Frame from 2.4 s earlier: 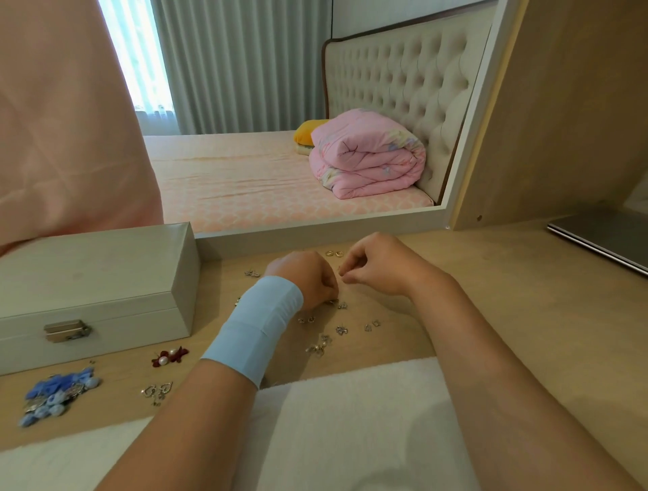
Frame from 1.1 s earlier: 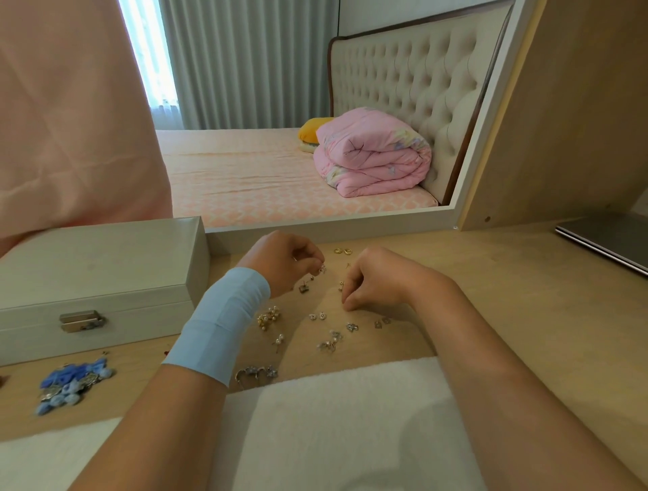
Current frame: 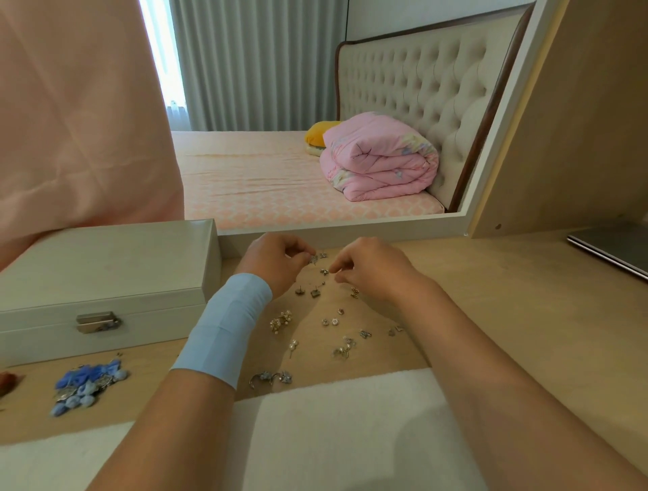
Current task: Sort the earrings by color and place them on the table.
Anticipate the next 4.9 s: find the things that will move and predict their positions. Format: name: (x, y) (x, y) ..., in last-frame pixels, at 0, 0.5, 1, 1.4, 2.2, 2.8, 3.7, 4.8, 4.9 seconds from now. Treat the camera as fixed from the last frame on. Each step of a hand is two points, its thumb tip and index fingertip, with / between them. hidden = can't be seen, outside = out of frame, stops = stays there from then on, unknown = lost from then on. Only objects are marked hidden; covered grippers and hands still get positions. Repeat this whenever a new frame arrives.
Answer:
small silver stud earring: (314, 260) (312, 266) (344, 275) (346, 261) (370, 280) hidden hidden (370, 285) (370, 285)
tiny round stud earring: (340, 312) (340, 312) (340, 312) (340, 312) (341, 309) (329, 274) (342, 295) hidden hidden
left hand: (308, 252)/(316, 255) (306, 261)/(311, 263) (342, 270)/(342, 269) (344, 259)/(345, 261) (345, 297)/(337, 298) (326, 272)/(332, 268) (335, 288)/(350, 293) (312, 261)/(319, 262) (315, 263)/(321, 266)
right hand: (334, 274)/(328, 270) (344, 273)/(339, 276) (370, 291)/(368, 283) (347, 265)/(348, 262) (375, 276)/(372, 275) (362, 282)/(361, 280) (367, 334)/(356, 327) (371, 265)/(364, 261) (371, 273)/(362, 276)

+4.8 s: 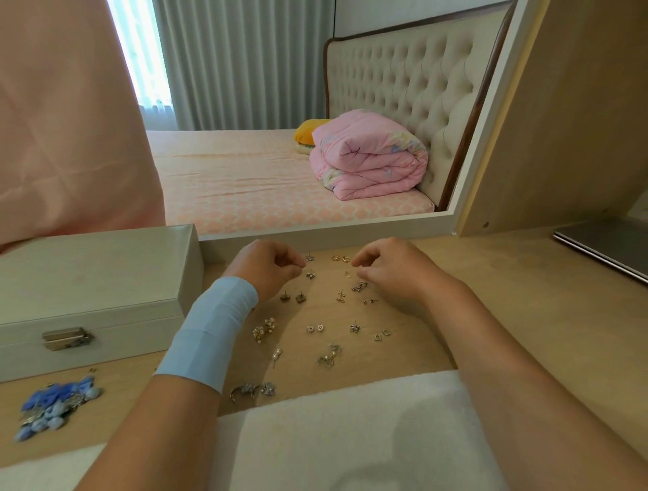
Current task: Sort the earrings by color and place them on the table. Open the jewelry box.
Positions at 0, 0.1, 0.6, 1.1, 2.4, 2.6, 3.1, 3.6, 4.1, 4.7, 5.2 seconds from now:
pale green jewelry box: (96, 299) (96, 299) (96, 299) (96, 299) (96, 299) (96, 299) (96, 299) (96, 299) (80, 303) (74, 308) (88, 276)
left hand: (297, 266)/(304, 267) (300, 267)/(306, 271) (279, 251)/(288, 251) (270, 250)/(276, 250) (327, 297)/(329, 282) (304, 270)/(305, 262) (18, 341)/(13, 345) (81, 330)/(42, 351) (79, 333)/(32, 338) (59, 334)/(15, 343) (23, 265)/outside
right hand: (357, 268)/(350, 264) (357, 277)/(348, 280) (333, 290)/(331, 290) (300, 258)/(291, 260) (336, 304)/(331, 292) (318, 267)/(315, 266) (87, 310)/(77, 286) (100, 314)/(84, 274) (90, 321)/(86, 270) (80, 267)/(100, 222) (136, 186)/(149, 178)

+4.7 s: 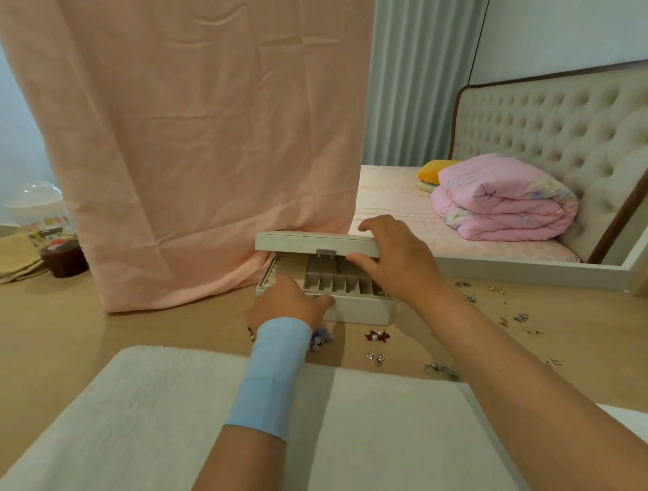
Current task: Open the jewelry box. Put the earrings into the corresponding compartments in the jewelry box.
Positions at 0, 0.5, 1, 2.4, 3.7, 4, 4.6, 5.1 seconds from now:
pale green jewelry box: (324, 279) (330, 260) (334, 258) (349, 253) stops
blue beaded dangle earring: (322, 338) (322, 338) (322, 338) (322, 338) (305, 335) (308, 303) (326, 282) (326, 258)
left hand: (323, 293)/(295, 292) (302, 247)/(288, 221) (295, 251)/(287, 235) (340, 270)/(327, 233) (311, 349)/(308, 325) (311, 313)/(310, 304) (327, 272)/(330, 269) (322, 253)/(321, 253)
right hand: (350, 253)/(361, 228) (381, 208)/(393, 204) (389, 198)/(380, 205) (354, 255)/(373, 216) (312, 325)/(302, 327) (319, 294)/(313, 292) (326, 273)/(326, 268) (329, 248)/(325, 253)

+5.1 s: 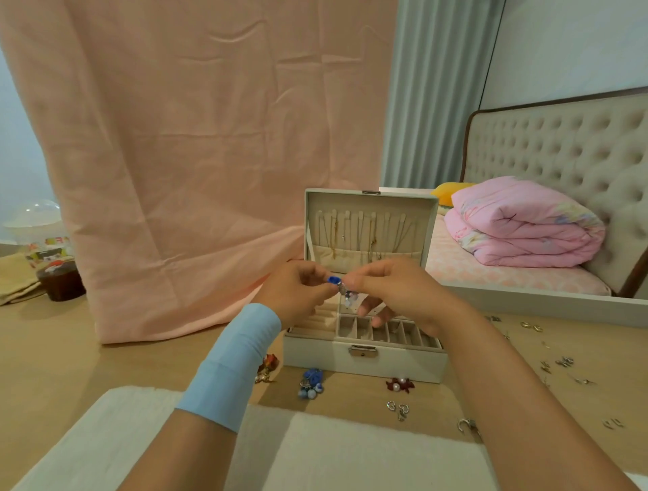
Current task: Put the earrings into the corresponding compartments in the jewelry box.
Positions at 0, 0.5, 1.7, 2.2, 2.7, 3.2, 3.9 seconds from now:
blue beaded dangle earring: (342, 290) (352, 292) (350, 327) (349, 330) stops
blue beaded dangle earring: (311, 383) (311, 383) (311, 383) (311, 383) (311, 383) (307, 388) (312, 319)
left hand: (338, 283)/(337, 284) (348, 286)/(347, 273) (344, 323)/(341, 317) (343, 319)/(349, 318) (312, 331)/(313, 329) (307, 396)/(309, 383) (312, 325)/(309, 322)
right hand: (346, 279)/(341, 284) (355, 294)/(347, 281) (354, 316)/(338, 313) (352, 311)/(343, 281) (322, 336)/(311, 327) (310, 380)/(311, 373) (311, 314)/(307, 319)

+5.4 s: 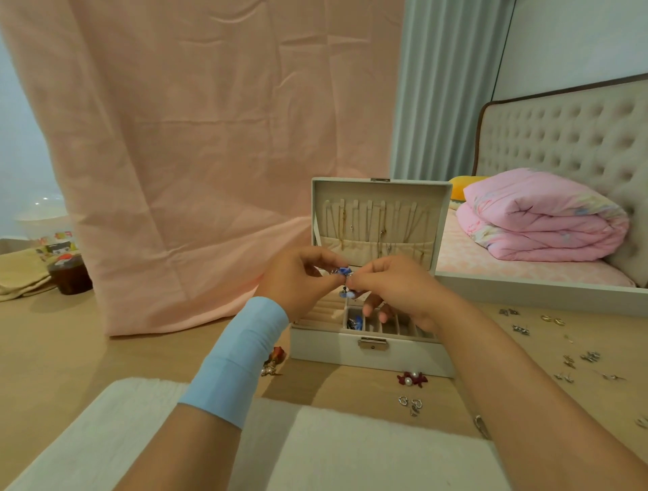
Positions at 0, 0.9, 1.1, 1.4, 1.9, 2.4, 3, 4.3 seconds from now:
blue beaded dangle earring: (346, 281) (369, 289) (363, 290) (357, 314) stops
left hand: (344, 275)/(349, 268) (354, 309)/(359, 310) (356, 317)/(360, 318) (346, 321)/(353, 319) (343, 308)/(346, 301) (356, 310)/(355, 314) (345, 307)/(354, 307) (261, 345)/(267, 338)
right hand: (346, 284)/(345, 287) (371, 288)/(363, 281) (364, 289)/(356, 284) (356, 305)/(342, 305) (350, 310)/(346, 302) (356, 306)/(354, 312) (362, 299)/(354, 307) (272, 362)/(257, 344)

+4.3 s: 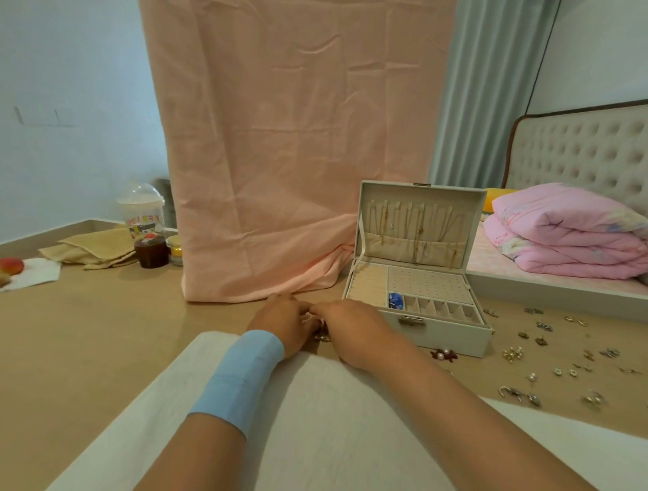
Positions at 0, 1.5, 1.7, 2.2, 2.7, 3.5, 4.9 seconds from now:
red-brown and gold dangle earring: (324, 330) (415, 302) (414, 305) (415, 305) (415, 306) (412, 308) hidden
red-brown and gold dangle earring: (315, 325) (404, 273) (407, 272) (421, 270) (426, 278) (430, 295) (420, 303)
left hand: (315, 316)/(318, 313) (401, 265)/(402, 258) (403, 263)/(403, 255) (420, 264)/(413, 263) (414, 302)/(415, 302) (414, 296)/(421, 293) (411, 298)/(414, 298)
right hand: (327, 329)/(313, 314) (417, 303)/(403, 290) (415, 304)/(408, 307) (417, 275)/(409, 258) (420, 279)/(418, 270) (430, 289)/(422, 292) (426, 296)/(411, 299)

